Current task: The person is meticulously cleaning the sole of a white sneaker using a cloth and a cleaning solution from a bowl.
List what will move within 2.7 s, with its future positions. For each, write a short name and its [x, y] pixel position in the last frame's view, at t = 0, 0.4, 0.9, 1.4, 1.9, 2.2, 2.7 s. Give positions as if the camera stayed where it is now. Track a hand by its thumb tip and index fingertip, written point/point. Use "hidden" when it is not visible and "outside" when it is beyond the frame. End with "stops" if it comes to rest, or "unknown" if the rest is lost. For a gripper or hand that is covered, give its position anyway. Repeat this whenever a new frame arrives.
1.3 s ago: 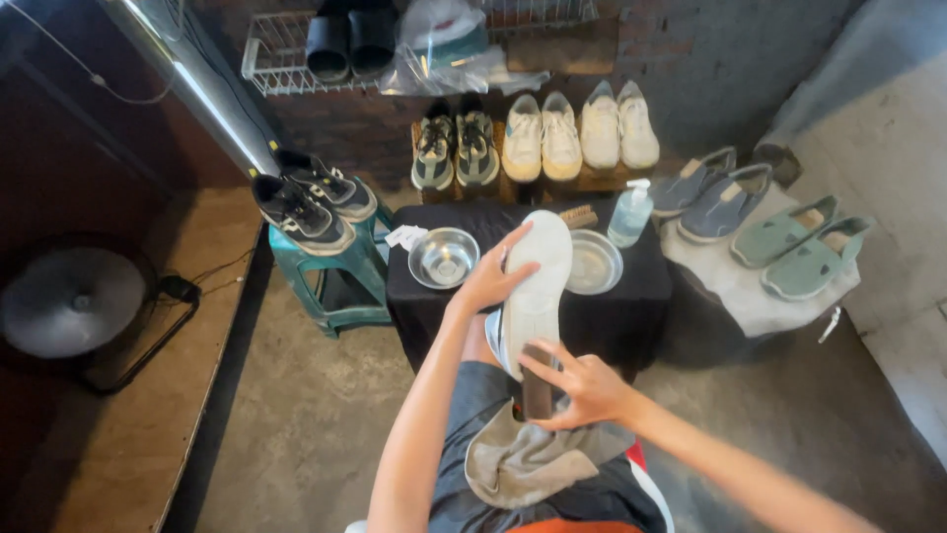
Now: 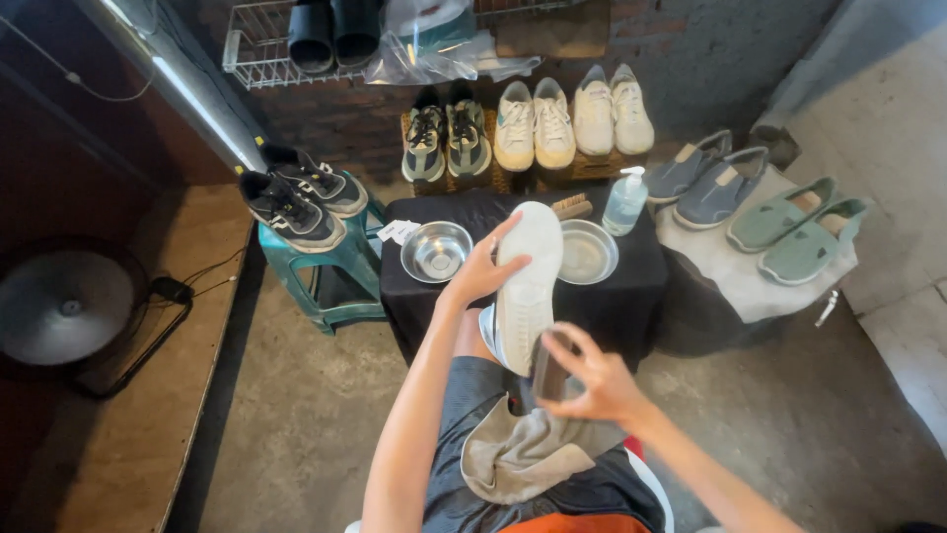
dark brown shoe brush: [552, 367] [551, 352] [552, 357] [553, 337] [562, 302] [546, 390] [554, 403]
right hand: [538, 402]/[542, 341] [542, 390]/[537, 327] [551, 402]/[525, 337] [546, 377]/[533, 312] [547, 342]/[548, 276] [542, 428]/[521, 367] [542, 442]/[530, 375]

